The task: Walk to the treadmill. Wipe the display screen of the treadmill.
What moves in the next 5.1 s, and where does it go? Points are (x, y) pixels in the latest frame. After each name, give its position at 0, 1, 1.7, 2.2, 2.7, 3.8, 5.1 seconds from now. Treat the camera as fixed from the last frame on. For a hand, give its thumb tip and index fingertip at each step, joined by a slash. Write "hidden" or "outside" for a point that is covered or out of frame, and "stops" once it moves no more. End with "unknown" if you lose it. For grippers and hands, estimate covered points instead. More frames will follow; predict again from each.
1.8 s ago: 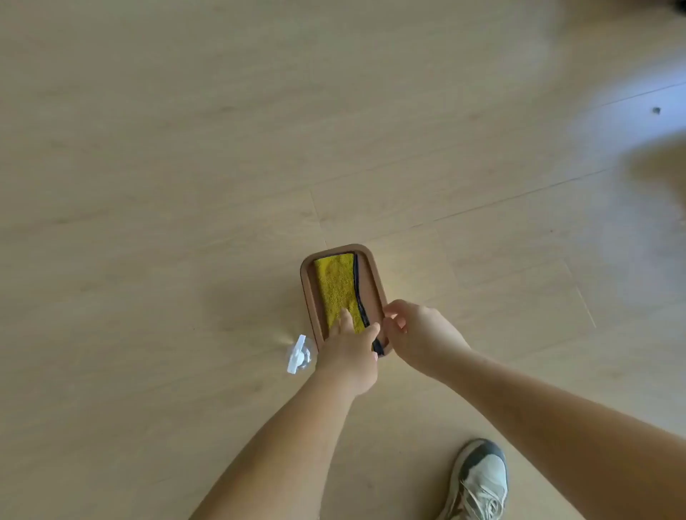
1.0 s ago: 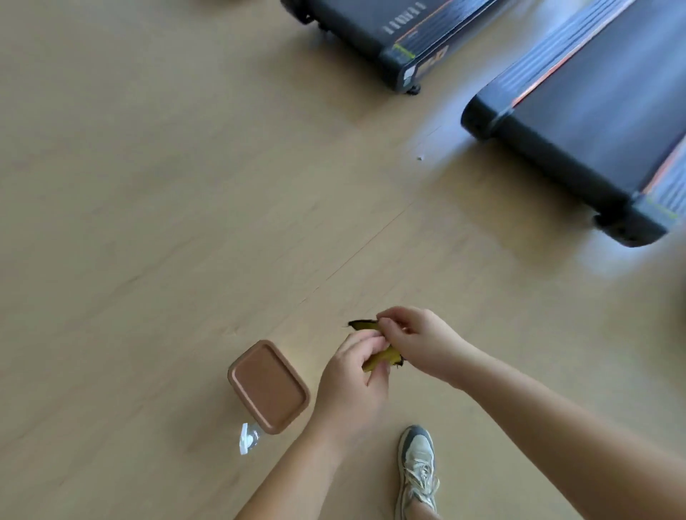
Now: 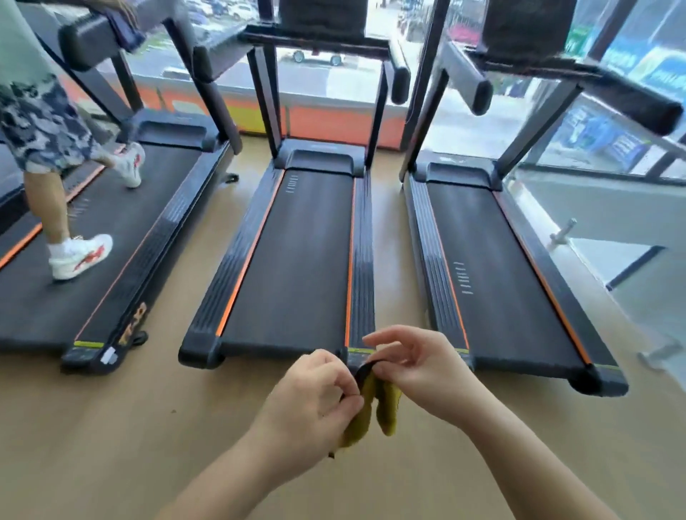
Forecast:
yellow and dark gray rag: (370, 402) (331, 85) outside outside outside outside outside
left hand: (359, 398)/(354, 401) (317, 94)/(321, 92) outside outside outside outside outside
right hand: (384, 365)/(367, 343) (332, 67)/(330, 63) outside outside outside outside outside

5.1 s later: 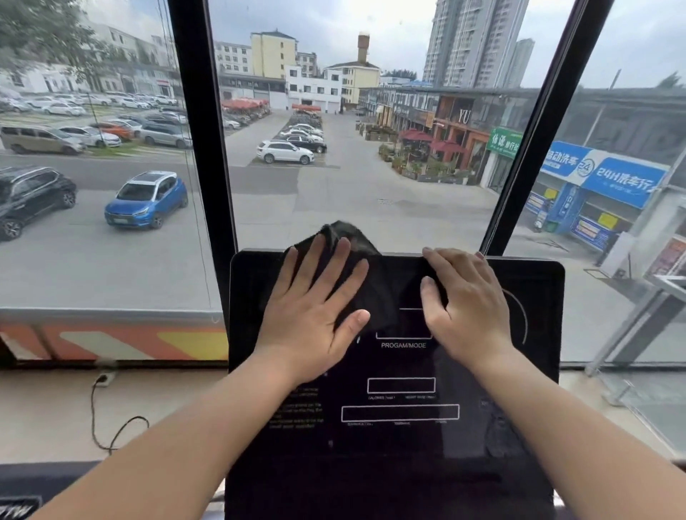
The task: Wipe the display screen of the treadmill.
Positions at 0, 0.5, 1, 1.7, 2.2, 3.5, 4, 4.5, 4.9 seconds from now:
yellow and dark gray rag: (334, 281) (367, 327) (377, 361) (431, 341) (453, 308) (526, 336) (531, 354) (523, 397) (506, 435)
left hand: (362, 307)/(360, 260) (384, 355)/(390, 312) (387, 382)/(407, 341) (435, 347)/(450, 310) (452, 322)/(469, 284) (532, 357)/(550, 327) (539, 369)/(555, 332) (538, 408)/(559, 371) (529, 460)/(536, 414)
right hand: (428, 279)/(428, 252) (428, 281)/(426, 251) (450, 288)/(440, 250) (516, 277)/(497, 252) (516, 281)/(497, 253) (570, 274)/(545, 252) (594, 374)/(572, 359) (587, 373)/(568, 356) (569, 421)/(553, 389)

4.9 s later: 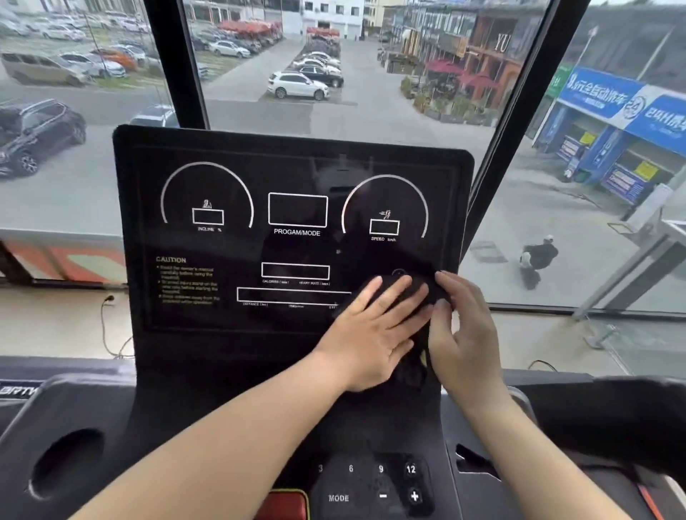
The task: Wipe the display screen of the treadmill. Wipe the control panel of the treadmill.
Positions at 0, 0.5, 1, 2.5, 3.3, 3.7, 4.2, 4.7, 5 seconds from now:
yellow and dark gray rag: (394, 322) (361, 301) (248, 334) (196, 252) (155, 440) (189, 411) (179, 434) (159, 490) (174, 405)
left hand: (410, 342)/(427, 304) (249, 312)/(260, 309) (159, 346)/(170, 338) (90, 332)/(102, 323) (95, 446)/(110, 406) (101, 442)/(109, 404) (84, 446)/(109, 408) (164, 504)/(181, 452) (182, 426)/(186, 374)
right hand: (444, 304)/(437, 277) (333, 324)/(354, 282) (208, 373)/(229, 322) (185, 267)/(180, 195) (124, 476)/(119, 431) (145, 431)/(166, 391) (139, 456)/(155, 414) (183, 445)/(165, 449) (252, 428)/(236, 421)

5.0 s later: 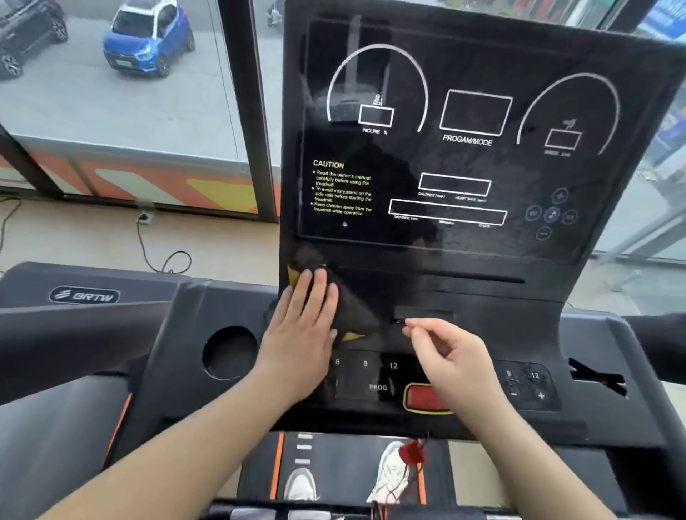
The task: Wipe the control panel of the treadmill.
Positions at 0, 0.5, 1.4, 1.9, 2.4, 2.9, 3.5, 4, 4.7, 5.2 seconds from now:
yellow and dark gray rag: (322, 311) (394, 289) (428, 287) (451, 292) (544, 359) (551, 384) (516, 385) (418, 355) (382, 363) (546, 362)
left hand: (331, 329)/(329, 284) (393, 302)/(412, 299) (439, 300)/(435, 280) (454, 313)/(456, 287) (575, 359)/(558, 351) (564, 419)/(566, 400) (518, 372)/(510, 342) (419, 376)/(410, 373) (421, 365)/(403, 360) (564, 390)/(570, 358)
right hand: (415, 332)/(403, 326) (476, 334)/(465, 328) (496, 312)/(481, 313) (571, 327)/(565, 306) (599, 369)/(582, 342) (580, 393)/(568, 363) (575, 380)/(576, 396) (509, 360)/(499, 347) (510, 363)/(497, 352) (599, 344)/(589, 320)

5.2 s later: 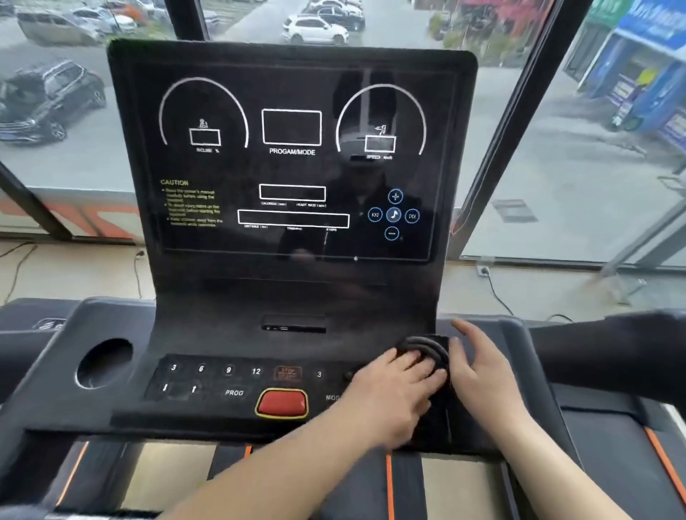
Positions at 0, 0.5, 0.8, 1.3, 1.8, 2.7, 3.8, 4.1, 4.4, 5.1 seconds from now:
yellow and dark gray rag: (413, 365) (426, 326) (425, 226) (400, 276) (244, 288) (272, 360) (318, 371) (196, 376) (184, 311) (385, 328)
left hand: (425, 392)/(439, 359) (435, 360)/(434, 319) (428, 273)/(423, 231) (401, 300)/(397, 264) (247, 277)/(230, 272) (301, 392)/(290, 346) (325, 399)/(336, 361) (201, 395)/(217, 357) (186, 344)/(198, 302) (370, 335)/(392, 331)
right hand: (454, 341)/(452, 318) (463, 339)/(452, 329) (465, 333)/(454, 331) (460, 305)/(447, 329) (308, 279)/(305, 298) (343, 370)/(342, 369) (359, 366)/(356, 363) (246, 353)/(248, 349) (240, 343)/(240, 333) (418, 343)/(410, 328)

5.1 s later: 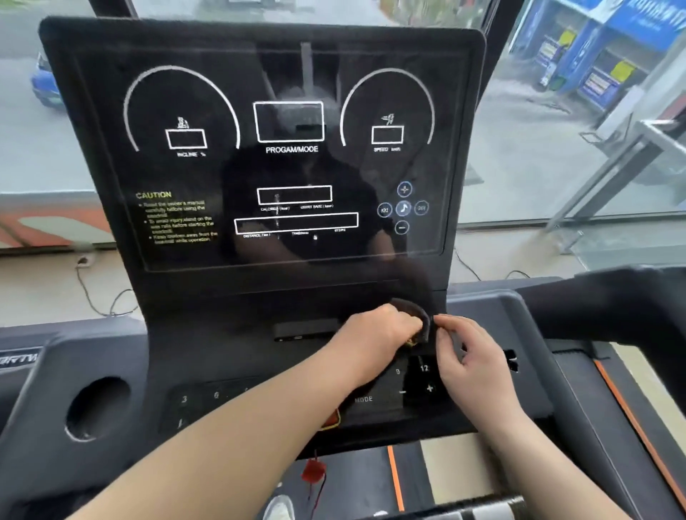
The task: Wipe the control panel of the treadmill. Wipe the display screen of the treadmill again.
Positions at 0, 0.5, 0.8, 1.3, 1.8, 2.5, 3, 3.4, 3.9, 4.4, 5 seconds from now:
yellow and dark gray rag: (405, 324) (401, 289) (281, 307) (216, 368) (428, 483) hidden hidden hidden outside outside outside
left hand: (393, 333)/(411, 325) (399, 302)/(412, 280) (255, 315)/(283, 295) (187, 396)/(208, 386) outside unknown
right hand: (442, 336)/(432, 322) (436, 303)/(427, 289) (333, 299)/(322, 287) (265, 350)/(251, 347) (455, 481)/(435, 496) unknown

